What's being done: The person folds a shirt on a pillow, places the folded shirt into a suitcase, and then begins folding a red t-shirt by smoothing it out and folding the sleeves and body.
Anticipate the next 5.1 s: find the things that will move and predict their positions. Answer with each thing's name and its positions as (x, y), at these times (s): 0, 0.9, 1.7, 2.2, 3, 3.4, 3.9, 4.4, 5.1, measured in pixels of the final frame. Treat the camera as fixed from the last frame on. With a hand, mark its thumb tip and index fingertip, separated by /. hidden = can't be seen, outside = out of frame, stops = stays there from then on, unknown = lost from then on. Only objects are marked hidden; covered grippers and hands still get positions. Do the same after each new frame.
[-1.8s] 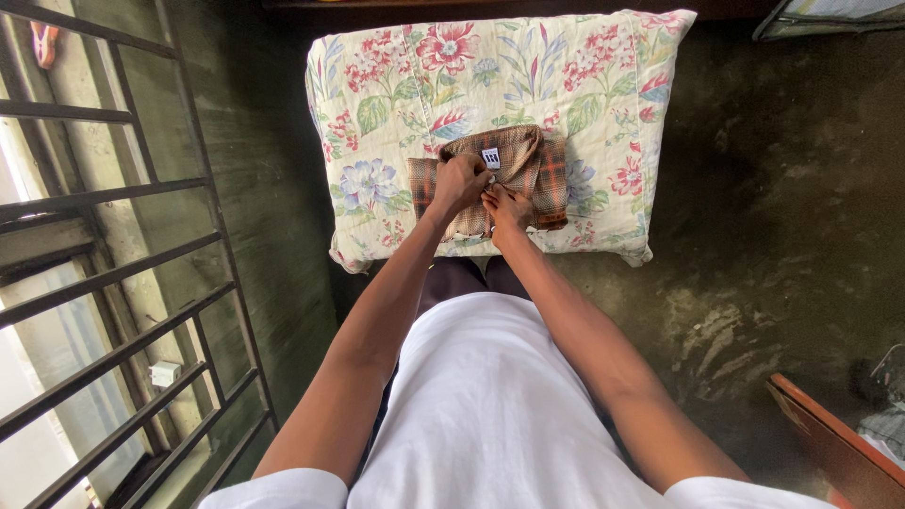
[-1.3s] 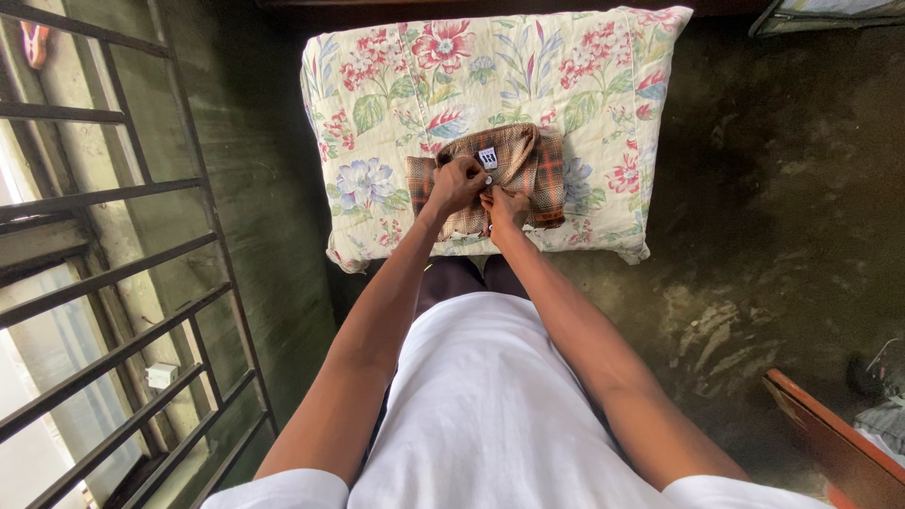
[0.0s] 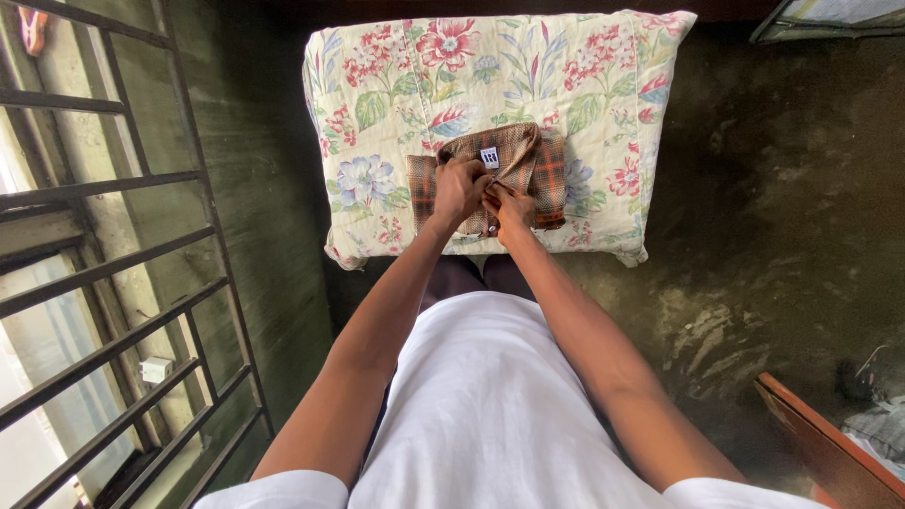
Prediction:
brown plaid shirt: (489, 178) (488, 178) (485, 191) (500, 193) (506, 234) (522, 243) (672, 238) (904, 218) outside
left hand: (487, 175)/(483, 174) (488, 178)/(481, 182) (432, 205)/(411, 203) (440, 217)/(440, 209) (422, 192)/(425, 214) (445, 191)/(458, 197) (604, 207)/(612, 186) (865, 196)/(864, 160) outside
right hand: (496, 186)/(491, 188) (500, 191)/(498, 188) (541, 195)/(559, 193) (569, 196)/(567, 181) (589, 251)/(577, 238) (583, 286)/(577, 266) (734, 308)/(713, 288) outside outside

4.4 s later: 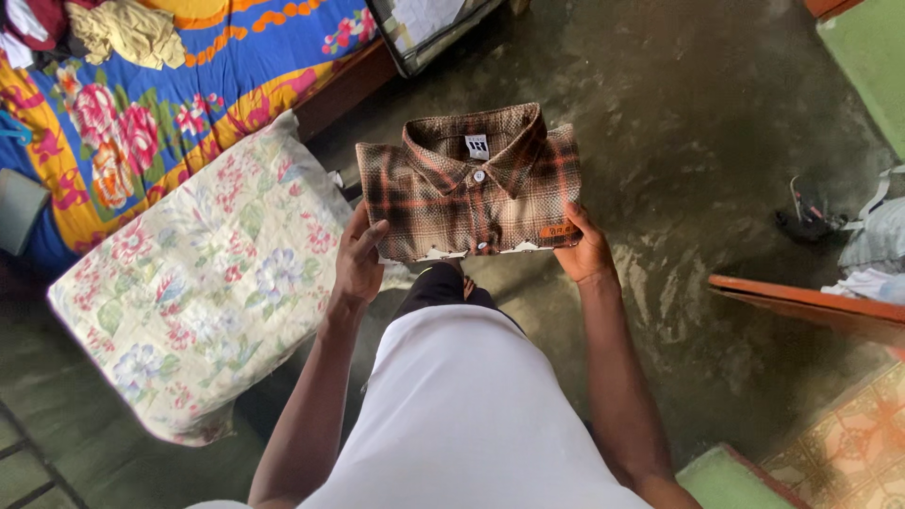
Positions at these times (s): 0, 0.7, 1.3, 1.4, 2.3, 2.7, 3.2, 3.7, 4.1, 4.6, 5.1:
brown plaid shirt: (472, 189) outside outside outside outside outside outside outside stops
left hand: (385, 224)/(389, 188) outside outside outside outside outside outside outside outside outside outside
right hand: (572, 207)/(564, 197) (641, 2)/outside outside outside outside outside outside outside outside outside outside

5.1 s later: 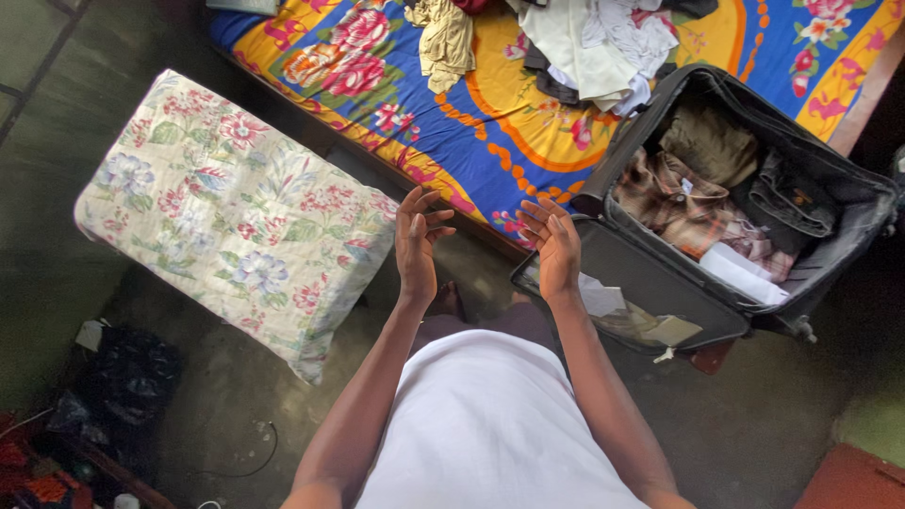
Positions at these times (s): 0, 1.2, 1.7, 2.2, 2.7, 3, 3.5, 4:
red t-shirt: (474, 4) (474, 4) (444, 21) (440, 4) (412, 57) (368, 45) (327, 157) (400, 171)
left hand: (418, 215)/(419, 187) (420, 46)/(425, 47) (433, 11)/(441, 15) (411, 56)/(432, 66) (411, 62)/(416, 58) (377, 80)/(382, 69) (315, 116)/(299, 76) (319, 179)/(311, 169)
right hand: (553, 217)/(541, 198) (464, 84)/(461, 87) (469, 22)/(478, 39) (448, 22)/(441, 33) (411, 114)/(405, 126) (404, 77)/(416, 39) (352, 130)/(353, 118) (445, 133)/(451, 119)

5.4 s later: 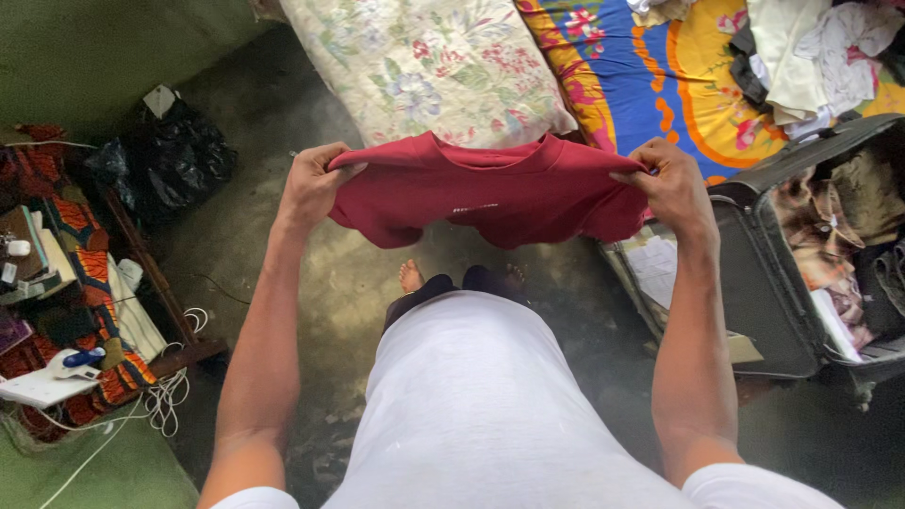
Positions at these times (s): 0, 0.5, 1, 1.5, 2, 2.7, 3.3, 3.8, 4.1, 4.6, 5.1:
red t-shirt: (488, 191) (389, 121) outside (413, 14) (424, 29) (394, 34) (409, 55) (421, 54) (416, 25) (410, 18) (419, 27)
left hand: (367, 163)/(363, 172) (215, 71)/(212, 72) outside outside (305, 11)/outside outside (271, 28)/(271, 27) outside outside outside outside
right hand: (612, 177)/(626, 175) (527, 113)/(540, 112) (486, 75)/(492, 72) (509, 82)/(533, 90) (438, 155)/(462, 168) (426, 167)/(419, 185) (405, 204)/(412, 210) (381, 58)/(387, 56) outside outside outside

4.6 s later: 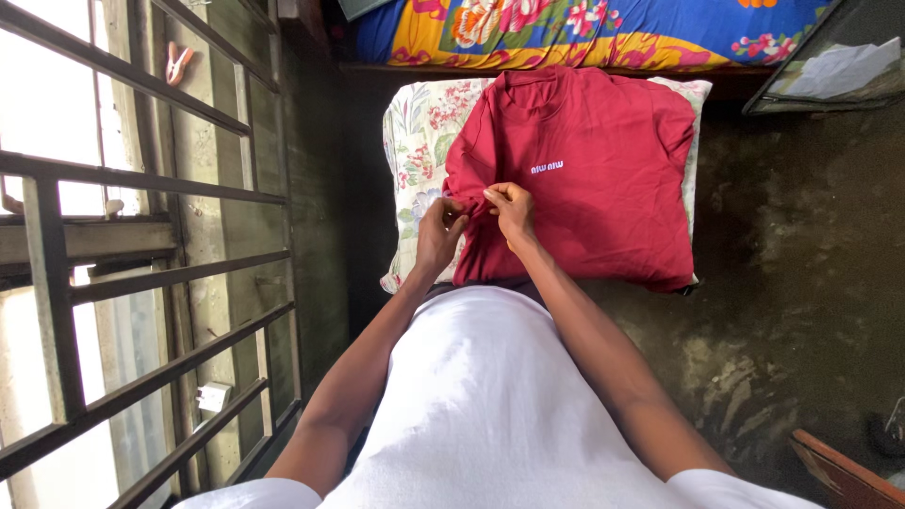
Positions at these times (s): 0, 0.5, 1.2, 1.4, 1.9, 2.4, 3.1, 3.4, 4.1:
left hand: (464, 219)/(458, 212) (464, 224)/(462, 210) (464, 218)/(464, 203) (466, 220)/(465, 205) (420, 180)/(419, 174) (452, 211)/(459, 202) (465, 203)/(464, 194) (437, 203)/(448, 193) (387, 167)/(389, 162)
right hand: (490, 191)/(489, 191) (511, 185)/(501, 176) (465, 185)/(470, 189) (458, 186)/(459, 188) (497, 144)/(496, 144) (455, 190)/(460, 175) (460, 173)/(465, 156) (480, 183)/(473, 150) (466, 171)/(453, 171)

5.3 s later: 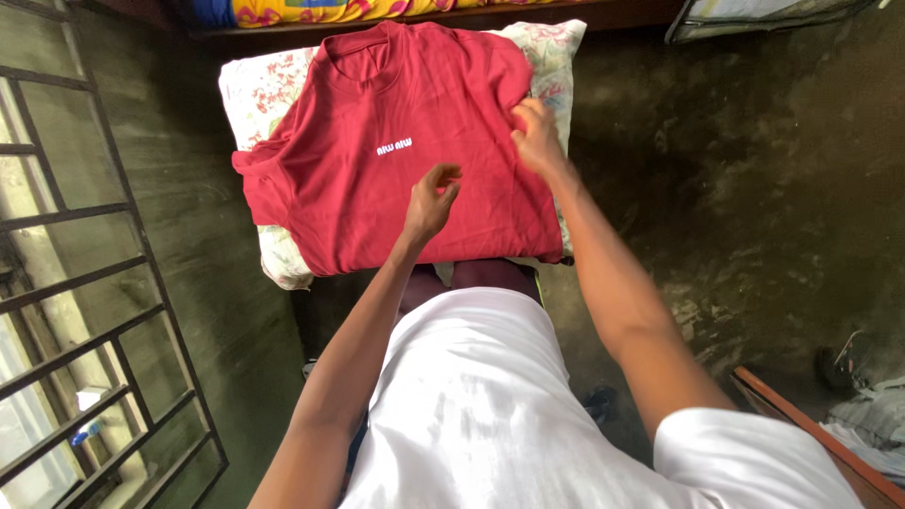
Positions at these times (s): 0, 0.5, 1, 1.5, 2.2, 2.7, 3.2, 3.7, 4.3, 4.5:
red t-shirt: (413, 153) (421, 172) stops
left hand: (455, 182)/(454, 167) (475, 172)/(471, 169) (448, 183)/(449, 184) (485, 176)/(474, 175) (519, 189)/(513, 185) (514, 187)/(503, 175) (508, 176)/(498, 162) (509, 180)/(506, 165) (485, 180)/(482, 156) (474, 181)/(473, 164)
right hand: (514, 134)/(514, 111) (497, 206)/(491, 190) (510, 148)/(508, 151) (521, 141)/(506, 145) (543, 134)/(546, 143) (524, 169)/(523, 174) (537, 168)/(533, 168) (529, 181)/(520, 161) (558, 157)/(560, 150) (569, 158)/(575, 150)

